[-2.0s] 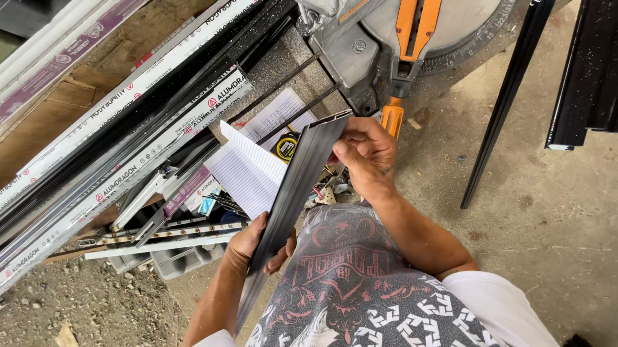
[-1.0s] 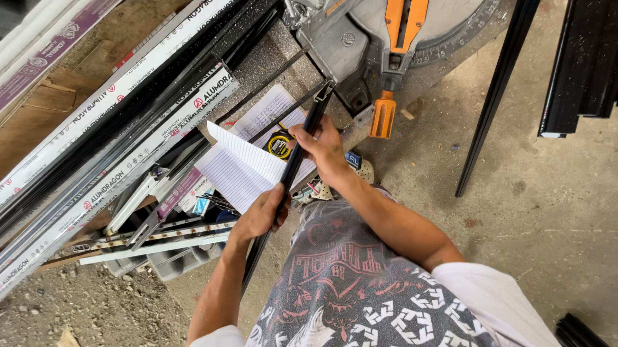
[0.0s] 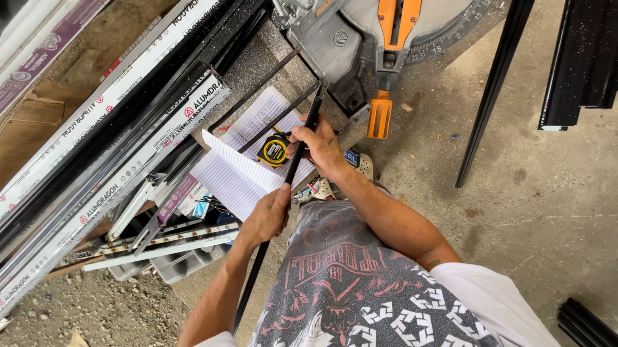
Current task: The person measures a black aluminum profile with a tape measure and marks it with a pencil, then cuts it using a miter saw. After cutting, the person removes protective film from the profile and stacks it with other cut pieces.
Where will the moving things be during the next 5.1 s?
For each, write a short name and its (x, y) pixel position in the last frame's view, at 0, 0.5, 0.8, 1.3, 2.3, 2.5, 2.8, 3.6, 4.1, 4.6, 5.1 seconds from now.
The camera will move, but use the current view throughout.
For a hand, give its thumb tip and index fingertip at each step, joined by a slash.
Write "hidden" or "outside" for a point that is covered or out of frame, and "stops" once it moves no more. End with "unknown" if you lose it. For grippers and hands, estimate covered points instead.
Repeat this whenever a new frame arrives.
black aluminum profile: (282, 198) (272, 206) (271, 211) (269, 214) (317, 204) (371, 178) (426, 98) outside (380, 2) stops
yellow and black tape measure: (275, 150) (275, 150) (275, 150) (275, 150) (275, 150) (275, 150) (275, 150) (271, 152) (270, 152) (270, 170) (278, 194)
yellow pencil: (288, 141) (288, 141) (288, 141) (288, 141) (288, 141) (288, 141) (288, 141) (288, 141) (288, 141) (286, 188) (212, 222)
left hand: (286, 184)/(286, 211) (277, 182)/(284, 215) (271, 178)/(285, 214) (252, 197)/(281, 227) (305, 202)/(324, 225) (310, 256)/(311, 228) (252, 227)/(235, 206) (311, 88)/(291, 56) (293, 177)/(269, 140) (297, 178)/(278, 155) (278, 177)/(301, 162)
right hand: (297, 129)/(302, 118) (296, 126)/(304, 125) (290, 124)/(302, 120) (296, 104)/(297, 94) (341, 178)/(327, 161) (473, 93)/(448, 93) outside outside (311, 160)/(308, 150) (354, 178)/(348, 168) (306, 185)/(308, 176)

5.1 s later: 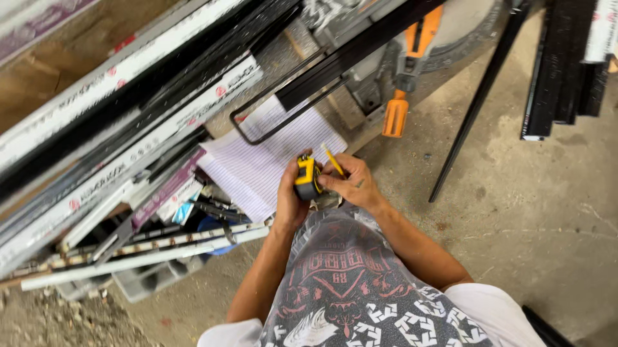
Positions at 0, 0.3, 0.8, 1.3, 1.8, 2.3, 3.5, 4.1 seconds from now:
yellow and black tape measure: (307, 178) (329, 186) (257, 199) (250, 152) (263, 130) (257, 125) (251, 115) (253, 113)
yellow pencil: (333, 161) (359, 157) outside outside outside outside outside outside
left hand: (296, 168)/(312, 157) (343, 204)/(325, 161) (263, 214)/(262, 190) (256, 158)/(249, 142) (265, 129)/(257, 120) (261, 123)/(248, 112) (261, 120)/(248, 105) (268, 124)/(257, 107)
right hand: (320, 178)/(320, 169) (338, 187)/(339, 180) outside outside outside outside outside outside

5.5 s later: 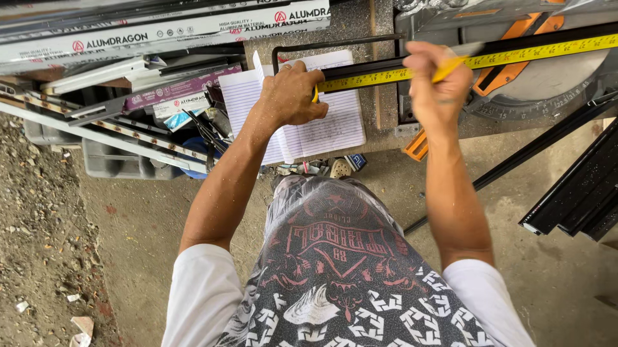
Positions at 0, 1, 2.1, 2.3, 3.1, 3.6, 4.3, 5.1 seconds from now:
black aluminum profile: (497, 46) (497, 46) (497, 46) (497, 46) (497, 46) (497, 46) (510, 53) outside
yellow and black tape measure: (313, 92) (317, 93) (318, 91) (331, 94) (357, 182) (290, 142) (267, 119) (267, 119)
yellow pencil: (446, 69) (370, 105) (406, 105) (442, 115) (505, 180) (358, 129) (366, 115) (376, 96)
left hand: (321, 110)/(319, 81) (325, 111)/(321, 83) (325, 109)/(323, 83) (338, 107)/(326, 88) (367, 193)/(371, 174) (303, 150)/(281, 118) (370, 79)/(389, 39) (421, 181)/(451, 152)
right hand: (416, 69)/(408, 55) (344, 95)/(345, 92) (359, 93)/(358, 92) (426, 100)/(408, 100) (489, 165)/(469, 161) (365, 156)/(368, 134) (377, 126)/(388, 107) (468, 171)/(492, 181)

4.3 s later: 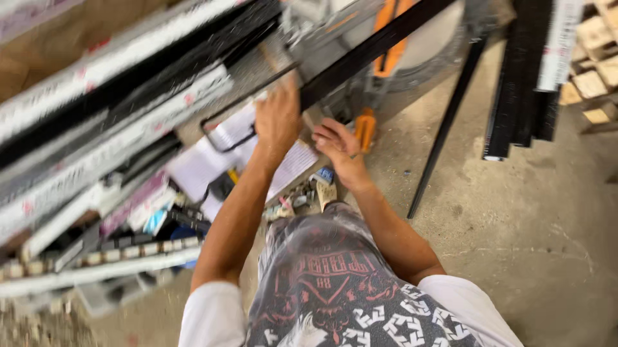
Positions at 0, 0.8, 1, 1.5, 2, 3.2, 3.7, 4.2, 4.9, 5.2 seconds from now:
black aluminum profile: (391, 36) (616, 14) outside (253, 209) (218, 152) (204, 122) (204, 126) (196, 138) (193, 141) (192, 142)
yellow pencil: (297, 141) (294, 123) (294, 123) (294, 123) (294, 123) (294, 123) (294, 123) hidden hidden hidden
orange and gray miter saw: (391, 39) (391, 39) (391, 39) (391, 39) (391, 39) (391, 39) (391, 39) (462, 8) (455, 10) (456, 10)
left hand: (295, 107)/(292, 70) (372, 172)/(378, 137) (383, 180)/(404, 162) (346, 216)/(361, 178) (294, 110)/(275, 83) (331, 70)/(297, 74) (333, 70)/(298, 75) (340, 70)/(307, 73) stops
right hand: (322, 141)/(324, 122) (413, 142)/(436, 140) (389, 158)/(406, 158) (353, 181)/(353, 159) (363, 62)/(376, 39) (416, 43)/(421, 22) (588, 14)/outside (579, 43)/(601, 13) (579, 56)/(603, 27) (582, 60)/(603, 32)

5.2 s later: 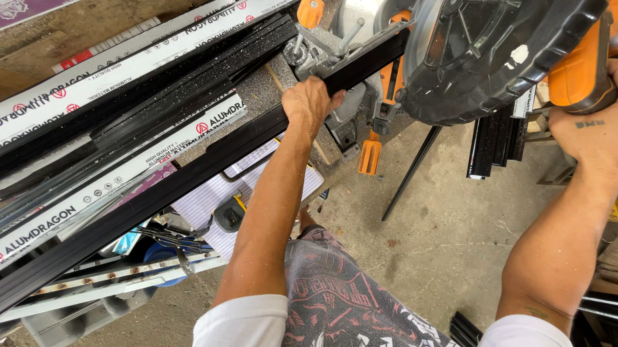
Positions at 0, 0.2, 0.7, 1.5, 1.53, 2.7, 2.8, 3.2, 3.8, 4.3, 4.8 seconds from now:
black aluminum profile: (198, 172) (198, 171) (199, 170) (202, 167) (203, 168) (208, 162) stops
orange and gray miter saw: (473, 58) (473, 58) (471, 60) (474, 55) (474, 54) (468, 58) (467, 58) (465, 59) (463, 62) (460, 64) (463, 55)
right hand: (562, 105)/(582, 85) (563, 108)/(584, 84) (550, 111)/(583, 83) (554, 107)/(578, 87) (554, 107)/(578, 87) (553, 113)/(569, 99) (552, 114)/(569, 100) (548, 114)/(563, 103) (544, 110)/(555, 105) (542, 113)/(553, 110) (552, 107)/(570, 90)

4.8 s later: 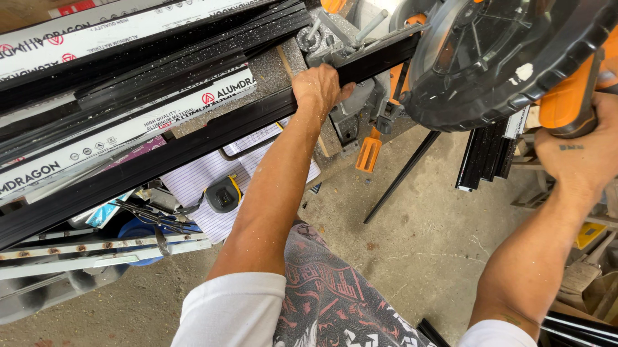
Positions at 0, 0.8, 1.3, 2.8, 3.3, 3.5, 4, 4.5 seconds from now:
orange and gray miter saw: (481, 63) (486, 63) (481, 66) (477, 68) (475, 68) (474, 69) stops
right hand: (551, 127)/(569, 114) (564, 130)/(564, 126) (556, 132)/(571, 111) (546, 132)/(565, 116) (539, 134)/(551, 122) (538, 133)/(552, 125) (534, 131)/(550, 126) (534, 132)/(545, 128)

